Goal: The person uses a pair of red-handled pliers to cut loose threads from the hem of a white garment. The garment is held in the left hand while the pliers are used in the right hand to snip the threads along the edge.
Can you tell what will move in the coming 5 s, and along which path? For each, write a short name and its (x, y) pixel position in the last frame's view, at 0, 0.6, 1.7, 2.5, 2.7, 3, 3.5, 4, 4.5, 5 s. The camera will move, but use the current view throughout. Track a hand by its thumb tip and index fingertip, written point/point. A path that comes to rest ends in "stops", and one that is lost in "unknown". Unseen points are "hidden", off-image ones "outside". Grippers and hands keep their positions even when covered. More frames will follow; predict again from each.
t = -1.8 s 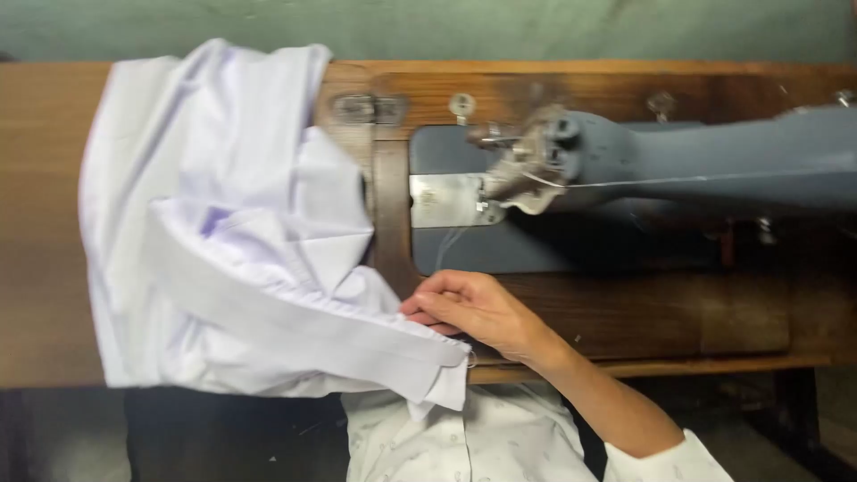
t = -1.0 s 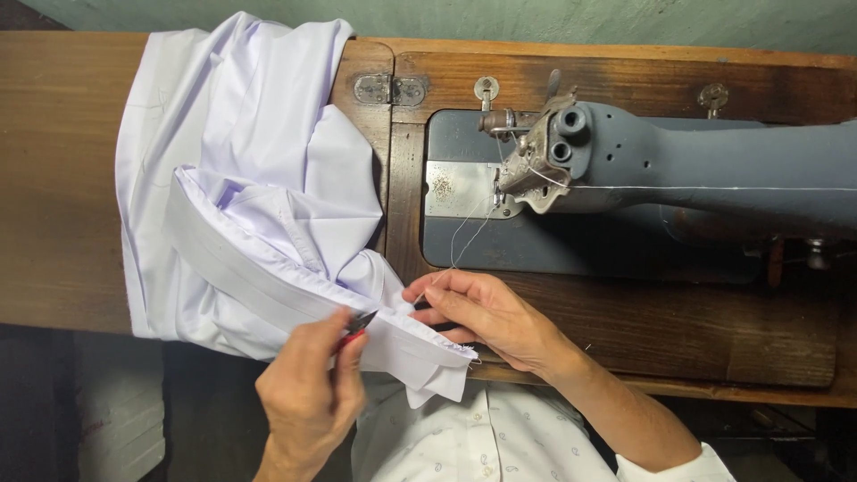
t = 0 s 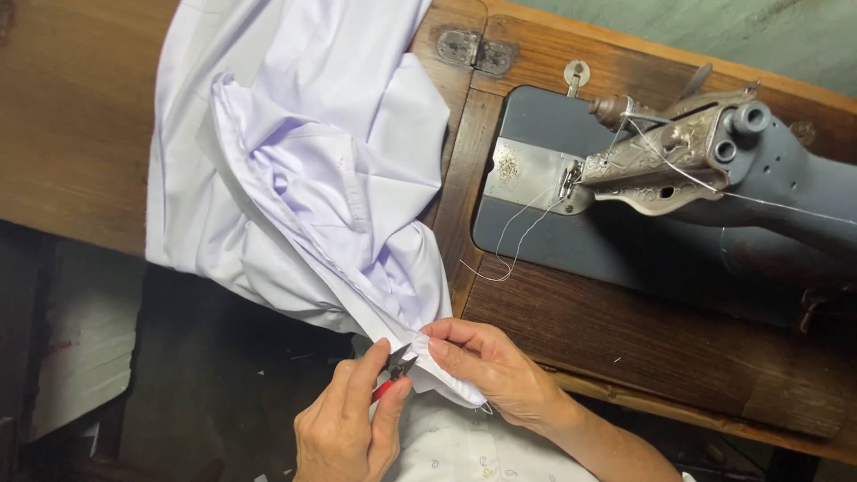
red-handled thread snips: (392, 375) (394, 369) (396, 365) (389, 367) (385, 370) (364, 373) (356, 390) (355, 391) (348, 378) (356, 412)
left hand: (399, 380)/(382, 343) (398, 376)/(379, 345) (403, 370)/(382, 337) (400, 372)/(377, 340) (398, 372)/(372, 342) (379, 371)/(346, 347) (372, 386)/(335, 366) (370, 388)/(338, 365) (354, 383)/(331, 365) (362, 412)/(340, 386)
right hand: (430, 344)/(410, 349) (427, 339)/(405, 335) (432, 338)/(411, 334) (426, 341)/(397, 335) (419, 346)/(390, 339) (398, 347)/(370, 337) (392, 357)/(367, 345) (390, 360)/(365, 350) (387, 360)/(360, 352) (370, 392)/(353, 381)

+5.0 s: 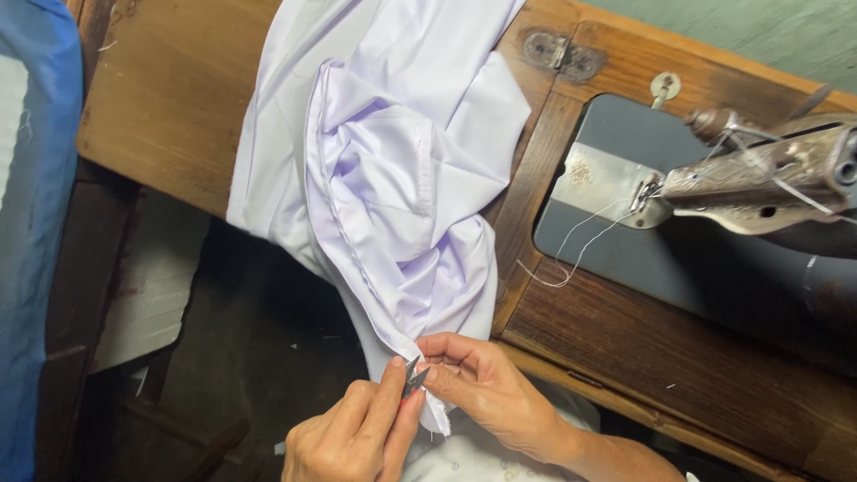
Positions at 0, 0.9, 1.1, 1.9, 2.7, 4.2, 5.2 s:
white garment: (382, 163) (351, 118) (341, 110) (349, 121) stops
red-handled thread snips: (410, 386) (307, 289) (307, 297) (323, 317) (330, 315) (323, 328) (331, 351)
left hand: (415, 387)/(398, 359) (330, 283)/(293, 254) (327, 291)/(297, 279) (347, 314)/(306, 295) (351, 313)/(313, 292) (344, 325)/(308, 304) (351, 347)/(314, 328)
right hand: (423, 370)/(404, 359) (332, 254)/(338, 204) (337, 265)/(351, 205) (352, 284)/(353, 241) (352, 287)/(346, 245) (356, 302)/(364, 247) (359, 323)/(367, 251)

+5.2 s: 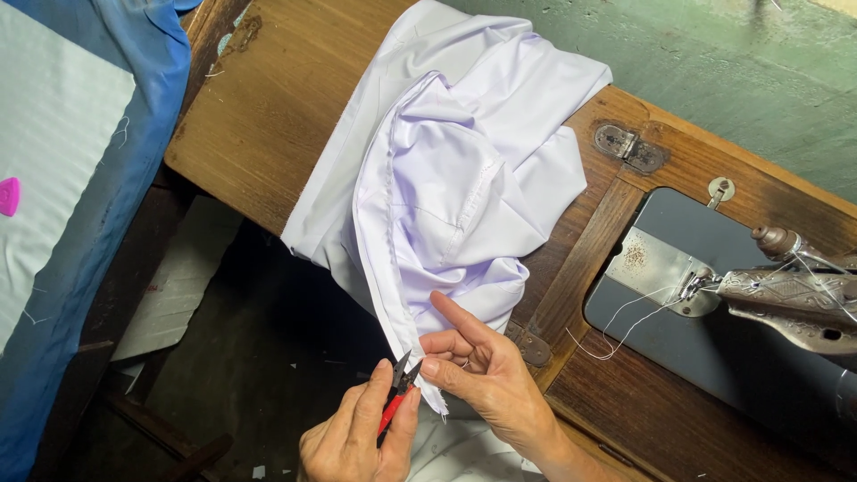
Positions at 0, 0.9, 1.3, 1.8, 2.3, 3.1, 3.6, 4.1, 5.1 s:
red-handled thread snips: (398, 390) (402, 383) (401, 379) (389, 375) (410, 395) (417, 407) stops
left hand: (416, 388)/(385, 365) (420, 381)/(392, 356) (420, 380)/(396, 353) (408, 372)/(390, 355) (425, 395)/(397, 372) (433, 406)/(406, 384) (430, 408)/(395, 390) (432, 411)/(399, 392) (435, 407)/(407, 383)
right hand: (427, 367)/(433, 296) (432, 360)/(431, 297) (433, 362)/(433, 299) (430, 364)/(432, 298) (442, 362)/(444, 300) (430, 386)/(424, 380) (434, 391)/(416, 383) (437, 391)/(414, 381) (442, 389)/(418, 374)

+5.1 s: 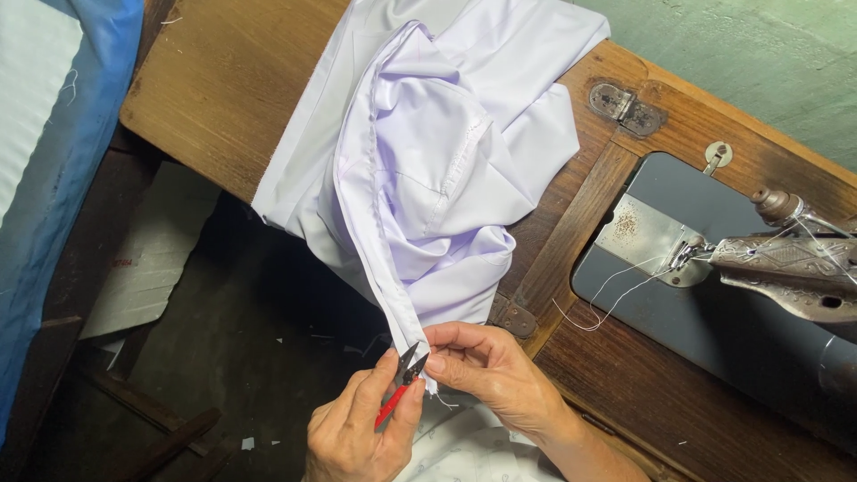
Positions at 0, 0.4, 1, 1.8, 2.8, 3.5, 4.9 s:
white garment: (416, 150) (416, 149) (416, 148) (424, 147) (454, 143) (453, 136) (429, 155)
red-handled thread snips: (400, 384) (401, 382) (397, 373) (379, 390) (465, 263) (479, 260) (430, 386)
left hand: (421, 380)/(391, 356) (420, 379)/(392, 355) (412, 368)/(395, 359) (397, 399)/(373, 359) (432, 266)/(440, 271) (453, 239)/(482, 244) (437, 392)/(421, 358)
right hand: (428, 361)/(404, 347) (426, 361)/(404, 345) (427, 360)/(406, 345) (429, 367)/(430, 353) (513, 339)/(503, 324) (509, 328)/(499, 335) (453, 356)/(435, 365)

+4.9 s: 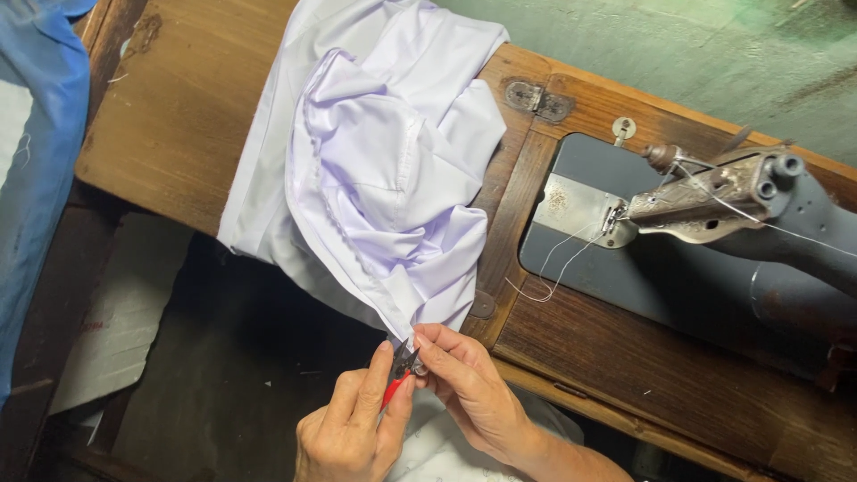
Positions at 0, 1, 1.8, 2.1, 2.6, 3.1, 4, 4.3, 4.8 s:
red-handled thread snips: (399, 372) (384, 388) (385, 386) (382, 390) (383, 389) (383, 388) (381, 378) (381, 378) (400, 390)
left hand: (407, 378)/(386, 347) (395, 393)/(365, 362) (398, 389)/(371, 360) (394, 394)/(367, 364) (396, 392)/(368, 361) (399, 388)/(369, 362) (397, 379)/(373, 358) (395, 379)/(371, 359) (409, 395)/(382, 368)
right hand: (417, 341)/(403, 354) (402, 355)/(388, 355) (404, 360)/(387, 357) (405, 356)/(385, 358) (403, 356)/(384, 357) (405, 354)/(386, 357) (412, 353)/(397, 351) (412, 353)/(397, 349) (420, 346)/(401, 325)

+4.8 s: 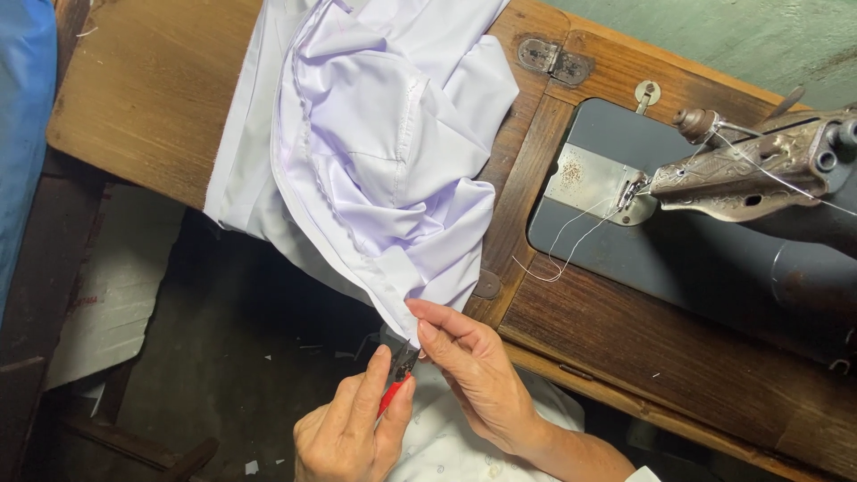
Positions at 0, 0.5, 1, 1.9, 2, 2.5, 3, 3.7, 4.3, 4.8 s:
left hand: (410, 380)/(381, 353) (405, 376)/(382, 362) (409, 375)/(378, 355) (413, 374)/(384, 350) (412, 373)/(385, 348) (411, 372)/(382, 343) (415, 369)/(386, 340) (410, 368)/(390, 340) (410, 361)/(392, 346) (422, 371)/(396, 346)
right hand: (422, 330)/(402, 306) (420, 334)/(406, 307) (417, 333)/(402, 306) (421, 331)/(402, 306) (420, 331)/(401, 306) (422, 328)/(405, 305) (424, 329)/(405, 304) (427, 331)/(410, 305) (433, 323)/(418, 300) (436, 323)/(418, 299)

